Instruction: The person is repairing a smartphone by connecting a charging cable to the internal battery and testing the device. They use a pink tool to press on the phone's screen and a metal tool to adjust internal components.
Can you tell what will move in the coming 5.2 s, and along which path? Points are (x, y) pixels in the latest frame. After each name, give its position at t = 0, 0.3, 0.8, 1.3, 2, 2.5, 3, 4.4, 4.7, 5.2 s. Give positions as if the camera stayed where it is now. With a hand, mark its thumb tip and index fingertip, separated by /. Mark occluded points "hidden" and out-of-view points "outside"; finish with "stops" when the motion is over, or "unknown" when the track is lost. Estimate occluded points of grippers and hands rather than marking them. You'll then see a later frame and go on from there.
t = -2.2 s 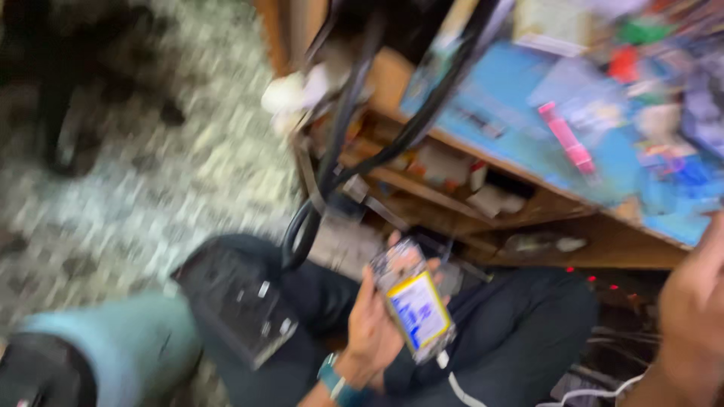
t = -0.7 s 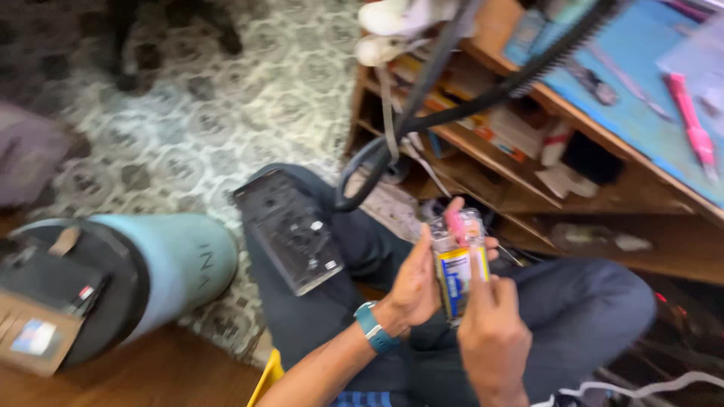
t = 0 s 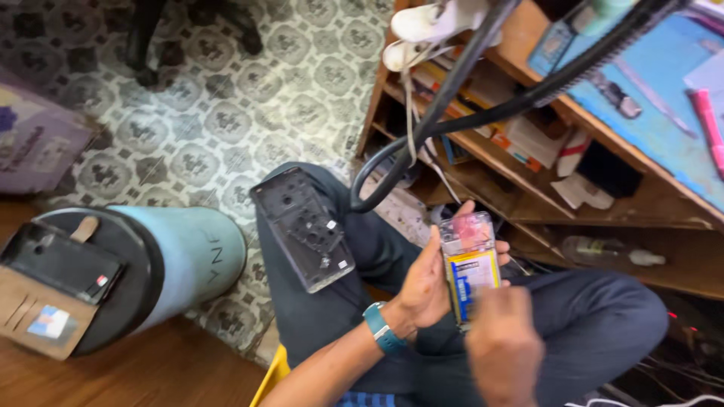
opened smartphone with yellow-edged battery: (472, 269) (474, 267) (470, 274) (473, 277) (469, 273) (472, 267) (468, 277) (477, 253) stops
pink and white toothbrush: (480, 271) (467, 263) (545, 259) (550, 249) (562, 243) (641, 254) outside stops
white charging cable: (600, 401) (616, 402) (498, 376) (507, 387) (514, 391) (527, 395) (517, 406) (516, 392) stops
left hand: (432, 227)/(467, 210) (433, 229)/(470, 208) (432, 228)/(467, 207) (454, 238)/(484, 226) (468, 241)/(485, 231) (434, 226)/(488, 228) (440, 227)/(491, 232) (481, 217)/(482, 216) stops
right hand: (490, 297)/(490, 260) (477, 303)/(475, 269) (519, 295)/(533, 265) (498, 273)/(522, 253) (542, 282)/(553, 250) (592, 301)/(603, 275) (678, 243)/(680, 243) (474, 273)/(491, 224) stops

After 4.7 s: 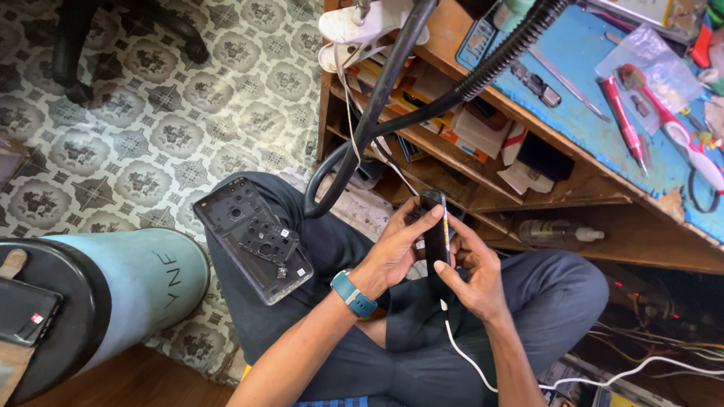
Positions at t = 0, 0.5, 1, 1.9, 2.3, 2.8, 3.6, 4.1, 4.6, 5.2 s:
left hand: (436, 209)/(438, 209) (435, 207)/(438, 210) (434, 206)/(435, 208) (436, 208)/(439, 205) (437, 211)/(438, 206) (437, 210)/(436, 206) (456, 228)/(455, 201) (455, 228)/(452, 202) stops
right hand: (436, 265)/(448, 215) (435, 264)/(446, 214) (436, 263)/(446, 214) (436, 265)/(448, 214) (437, 265)/(448, 215) (437, 262)/(448, 216) (464, 244)/(464, 236) (462, 243)/(465, 234) stops

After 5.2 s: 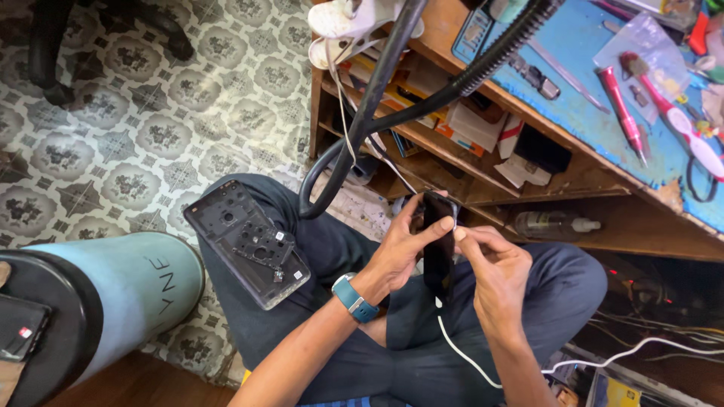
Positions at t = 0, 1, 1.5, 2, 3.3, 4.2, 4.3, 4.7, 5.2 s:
opened smartphone with yellow-edged battery: (439, 245) (439, 246) (442, 251) (446, 258) (437, 248) (422, 232) stops
white charging cable: (482, 372) (484, 374) (485, 378) (481, 389) (461, 386) (456, 387) (457, 387) (459, 388) (465, 379)
left hand: (448, 223)/(445, 197) (444, 216)/(443, 200) (442, 213)/(446, 208) (440, 213)/(459, 202) (418, 203)/(466, 212) (420, 196)/(418, 185) (421, 196)/(418, 185) (418, 196)/(419, 187) (389, 185)/(451, 182)
right hand: (460, 237)/(458, 230) (459, 232)/(457, 224) (457, 228)/(454, 222) (457, 230)/(454, 224) (468, 216)/(489, 186) (425, 255)/(430, 216) (426, 255)/(430, 216) (424, 257)/(429, 215) (482, 225)/(487, 218)

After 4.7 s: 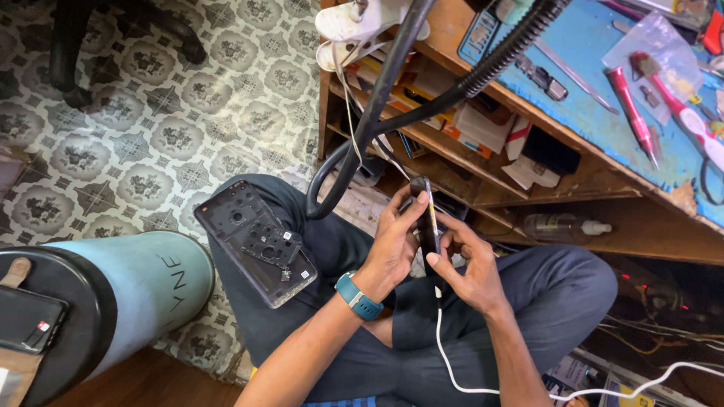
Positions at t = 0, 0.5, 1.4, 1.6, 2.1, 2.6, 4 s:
opened smartphone with yellow-edged battery: (429, 232) (427, 235) (442, 209) (442, 211) (444, 210) (413, 228) (414, 228)
white charging cable: (464, 390) (470, 382) (511, 375) (507, 376) (510, 380) (479, 370) (467, 372)
left hand: (422, 197)/(424, 188) (393, 187)/(456, 183) (433, 163)/(474, 163) (431, 162)/(467, 163) (432, 162)/(468, 163) (378, 184)/(442, 174) unknown
right hand: (429, 258)/(435, 216) (488, 225)/(493, 218) (460, 263)/(461, 262) (463, 264)/(462, 264) (464, 263)/(462, 265) (432, 270)/(429, 268) (434, 273)/(432, 272)

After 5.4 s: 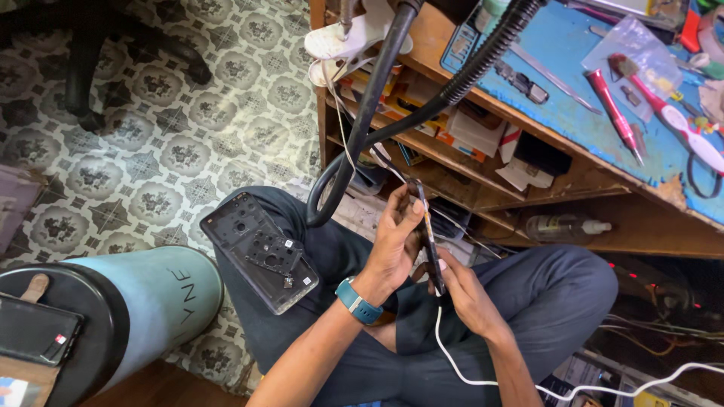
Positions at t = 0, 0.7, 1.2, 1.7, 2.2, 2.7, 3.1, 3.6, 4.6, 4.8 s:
opened smartphone with yellow-edged battery: (429, 239) (428, 238) (428, 238) (420, 239) (420, 241) (424, 239) (422, 238) (420, 237) (414, 240) (413, 239)
white charging cable: (472, 382) (474, 382) (474, 382) (473, 378) (475, 378) (480, 374) (474, 367) (466, 357) (455, 354) (458, 357)
small copper-colored flex component: hidden hidden hidden (430, 206) (432, 206) (435, 207) (433, 206) (432, 205) (283, 284) (276, 282)
left hand: (419, 205)/(415, 187) (421, 205)/(413, 186) (424, 207)/(415, 186) (388, 194)/(447, 181) (384, 190)/(453, 181) (387, 198)/(447, 181) (386, 205)/(439, 181) (382, 203)/(436, 179) (366, 204)/(422, 178) (363, 200)/(420, 176)
right hand: (440, 264)/(423, 250) (445, 258)/(422, 257) (444, 261)/(423, 251) (437, 272)/(439, 261) (448, 268)/(447, 263) (443, 214)/(450, 206) (437, 207)/(446, 207) (433, 206)/(445, 207) (277, 299)/(277, 290) (294, 297)/(293, 287)

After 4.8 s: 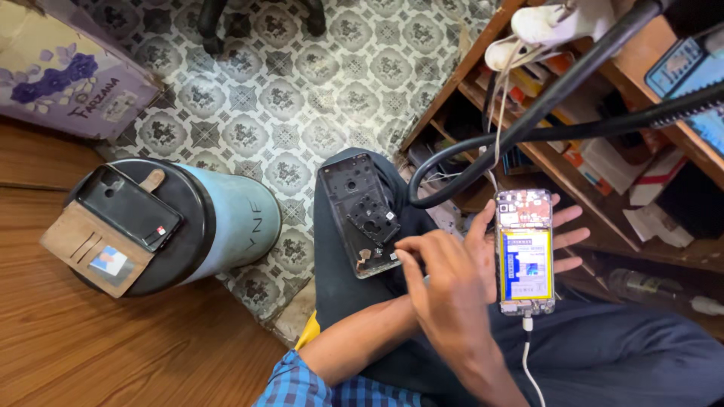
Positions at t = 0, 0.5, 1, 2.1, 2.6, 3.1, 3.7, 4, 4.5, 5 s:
opened smartphone with yellow-edged battery: (526, 253) (489, 226) (551, 229) (559, 235) (567, 261) (553, 259) stops
white charging cable: (534, 384) (599, 402) outside hidden hidden hidden hidden hidden hidden hidden
left hand: (492, 195)/(559, 195) (460, 179)/(524, 179) (532, 178)/(584, 188) (546, 186)/(589, 203) (556, 213)/(610, 237) (549, 224)/(582, 242) (556, 219)/(597, 235) (554, 224)/(587, 244) (550, 222)/(584, 239) (552, 221)/(585, 235)
right hand: (405, 258)/(409, 248) (533, 312)/(558, 308) (560, 308)/(578, 308) outside (616, 271)/(640, 268) (595, 254)/(609, 250) (591, 251)/(606, 244) (591, 254)/(609, 250) (590, 253)/(610, 248) (589, 250)/(603, 246)

